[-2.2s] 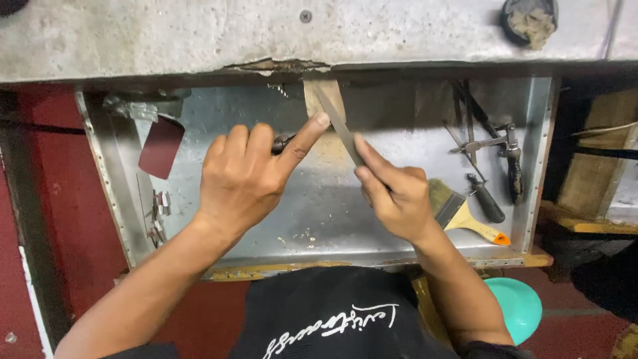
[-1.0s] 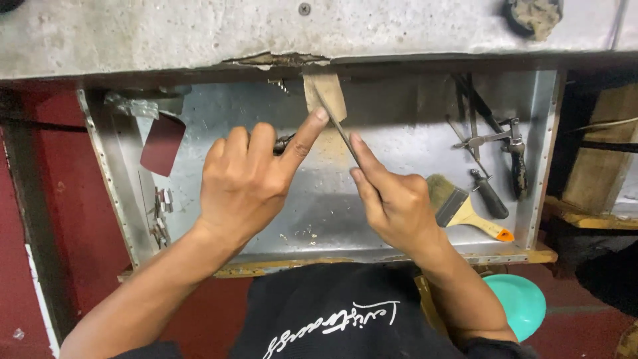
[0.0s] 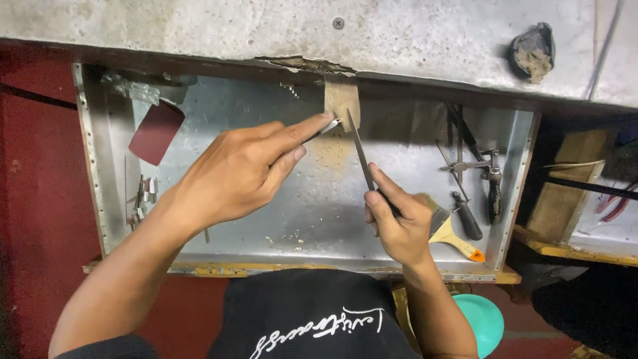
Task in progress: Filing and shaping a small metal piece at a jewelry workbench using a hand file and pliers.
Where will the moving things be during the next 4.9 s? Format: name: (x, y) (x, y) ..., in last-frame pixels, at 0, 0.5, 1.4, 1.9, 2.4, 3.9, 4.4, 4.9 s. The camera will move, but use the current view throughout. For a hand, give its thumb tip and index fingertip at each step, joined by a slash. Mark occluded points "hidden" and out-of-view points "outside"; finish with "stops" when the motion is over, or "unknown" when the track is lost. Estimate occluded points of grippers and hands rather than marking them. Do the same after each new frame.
metal hand file: (363, 160) (364, 160) (349, 161) (370, 156) (392, 130) (388, 138) (363, 152) (349, 132)
red-handled pliers: (304, 142) (310, 142) (321, 142) (313, 158) (303, 176) (315, 175) (302, 144) (303, 142)
small metal piece: (339, 121) (340, 120) (339, 121) (341, 138) (344, 158) hidden (351, 124) hidden
left hand: (298, 155)/(327, 116) (301, 153)/(333, 118) (311, 166)/(329, 120) (302, 158)/(333, 117) (311, 188)/(342, 148) (294, 200)/(328, 149) (283, 139)/(336, 115) (281, 136)/(337, 113)
right hand: (371, 195)/(373, 168) (373, 192)/(377, 168) (345, 194)/(357, 170) (383, 185)/(384, 159) (374, 177)/(384, 141) (395, 180)/(396, 150) (371, 197)/(379, 169) (361, 175)/(367, 150)

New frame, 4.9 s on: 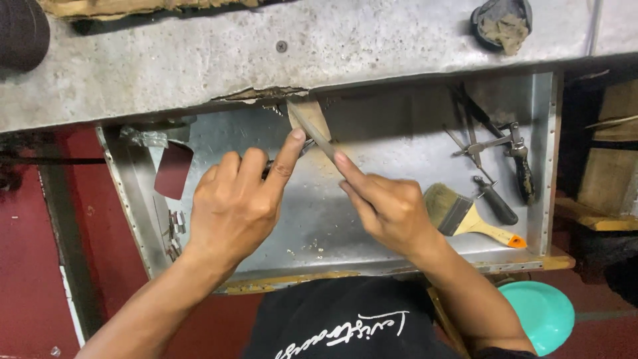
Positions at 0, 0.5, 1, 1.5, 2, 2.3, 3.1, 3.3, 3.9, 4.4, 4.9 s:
metal hand file: (323, 144) (336, 158) (338, 161) (318, 141) (316, 140) (315, 140) (310, 141) stops
red-handled pliers: (272, 166) (271, 165) (270, 166) (270, 167) (265, 168) (265, 167) (286, 153) stops
left hand: (251, 163)/(299, 131) (249, 162)/(301, 130) (249, 163)/(300, 129) (264, 162)/(299, 129) (263, 165)/(297, 129) (261, 165)/(294, 129) (263, 163)/(287, 131) stops
right hand: (347, 183)/(342, 160) (355, 194)/(351, 170) (355, 197)/(353, 174) (338, 180)/(334, 158) (338, 180)/(339, 160) (336, 180)/(338, 161) (331, 182)/(334, 162) (333, 183)/(333, 162) (337, 178)/(336, 158) (331, 183)/(332, 163) (332, 183)/(332, 162)

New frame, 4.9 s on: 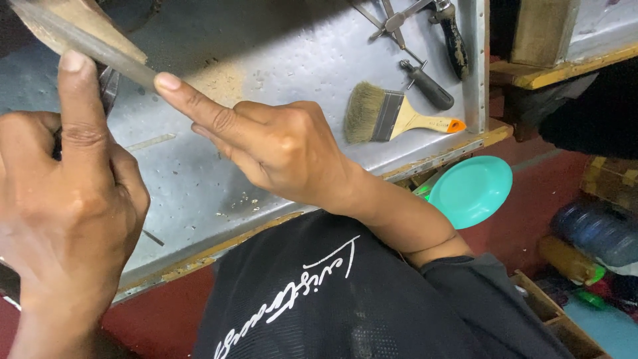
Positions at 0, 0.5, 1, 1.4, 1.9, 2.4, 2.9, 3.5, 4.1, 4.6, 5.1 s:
metal hand file: (125, 65) (124, 64) (122, 64) (123, 66) (123, 65) (117, 66) (112, 64) (115, 62) (151, 60) (183, 54) (207, 39)
red-handled pliers: (106, 96) (109, 97) (106, 95) (107, 97) (107, 97) (333, 278) (442, 280) (374, 252) (93, 228) outside outside
small metal piece: hidden hidden hidden hidden hidden (392, 287) (488, 301) (429, 261) (38, 182) outside outside
left hand: (80, 120)/(68, 58) (75, 122)/(72, 59) (80, 125)/(64, 63) (78, 123)/(65, 61) (80, 127)/(64, 62) (321, 282)/(331, 255) (409, 266)/(422, 266) (378, 261)/(384, 250) (157, 230)/(136, 218) outside outside
right hand: (206, 123)/(177, 91) (211, 113)/(179, 88) (212, 112)/(177, 86) (213, 112)/(178, 90) (210, 111)/(178, 86) (224, 113)/(177, 90) (201, 108)/(168, 86) (209, 101)/(171, 80) (221, 105)/(185, 73) (233, 97)/(205, 63) (249, 83)/(228, 48)

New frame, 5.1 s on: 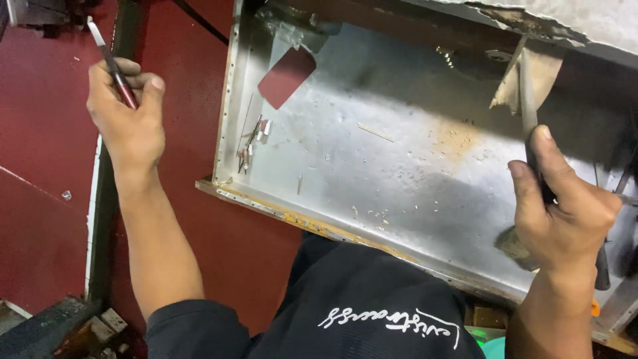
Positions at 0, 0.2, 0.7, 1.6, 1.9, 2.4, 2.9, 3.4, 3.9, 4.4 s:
metal hand file: (530, 122) (531, 122) (522, 121) (520, 157) (523, 153) (509, 125) (511, 130) (516, 147) (504, 117) (516, 159)
red-handled pliers: (118, 75) (129, 73) (159, 72) (459, 117) (463, 114) (468, 110) (467, 112) (464, 112) (461, 114) (463, 117)
small metal piece: (90, 19) (113, 25) (158, 28) (525, 110) (529, 111) (527, 111) (524, 110) (522, 110) (523, 112) (524, 115)
left hand: (154, 79)/(136, 70) (161, 83)/(146, 73) (178, 84)/(168, 75) (449, 109)/(520, 98) (449, 102)/(522, 94) (452, 99)/(520, 93) (449, 102)/(521, 93) (442, 103)/(521, 94) stops
right hand: (523, 161)/(544, 137) (522, 162)/(546, 138) (518, 166)/(540, 139) (516, 198)/(539, 172) (517, 197)/(544, 175) (504, 174)/(529, 150) (504, 179)/(532, 154) (510, 187)/(540, 168) (493, 168)/(524, 141) (512, 201)/(540, 179)

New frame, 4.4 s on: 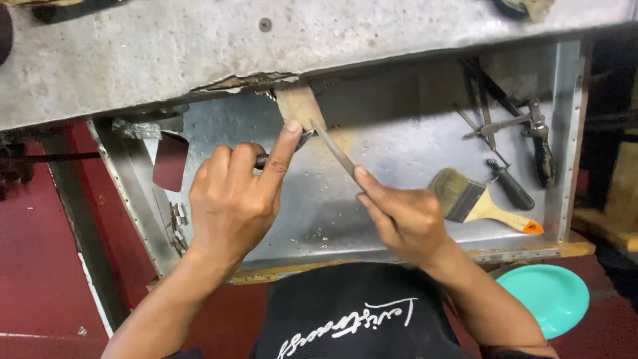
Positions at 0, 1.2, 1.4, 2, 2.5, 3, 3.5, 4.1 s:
metal hand file: (344, 162) (370, 186) (382, 183) (400, 169) (414, 167) (342, 149) stops
red-handled pliers: (263, 161) (303, 251) (303, 252) (301, 251) (300, 251) (260, 165) stops
small metal piece: (314, 132) (361, 227) (362, 228) (356, 225) (356, 220) (311, 133) hidden hidden
left hand: (245, 159)/(295, 125) (298, 267)/(340, 229) (299, 269)/(340, 231) (298, 267)/(338, 229) (299, 265)/(338, 226) (255, 166)/(296, 132) (238, 169)/(301, 123) (237, 174)/(296, 122)
right hand: (365, 195)/(365, 173) (361, 230)/(351, 214) (360, 231)/(356, 215) (356, 226)/(358, 214) (359, 220)/(364, 206) (365, 187)/(361, 159) (363, 193)/(358, 171) (363, 191)/(359, 169)

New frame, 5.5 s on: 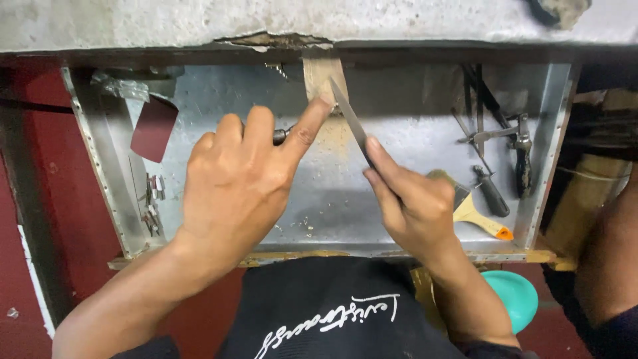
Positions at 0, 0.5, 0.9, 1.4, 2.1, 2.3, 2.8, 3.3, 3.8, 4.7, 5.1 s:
metal hand file: (357, 130) (344, 109) (359, 134) (338, 113) (336, 113) (345, 122) (353, 130) (379, 127) (437, 150) (383, 133) (360, 149)
red-handled pliers: (281, 136) (281, 133) (281, 135) (281, 135) (281, 136) (282, 136) (281, 136) (296, 163) (314, 235) (281, 142) (279, 136)
small metal piece: (335, 107) hidden hidden hidden hidden hidden hidden (332, 130) (373, 204) (334, 111) (331, 105)
left hand: (252, 140)/(323, 95) (248, 140)/(322, 95) (253, 137)/(322, 96) (257, 134)/(324, 96) (253, 136)/(320, 100) (253, 138)/(324, 100) (253, 136)/(326, 96) (293, 189)/(307, 124) (314, 249)/(351, 206) (284, 162)/(310, 111) (252, 143)/(316, 98)
right hand: (372, 169)/(374, 144) (359, 152)/(361, 126) (374, 175)/(377, 146) (357, 160)/(354, 125) (357, 161)/(356, 128) (364, 164)/(360, 134) (373, 170)/(369, 140) (381, 175)/(396, 138) (380, 207)/(376, 191) (395, 182)/(398, 143) (373, 194)/(373, 158)

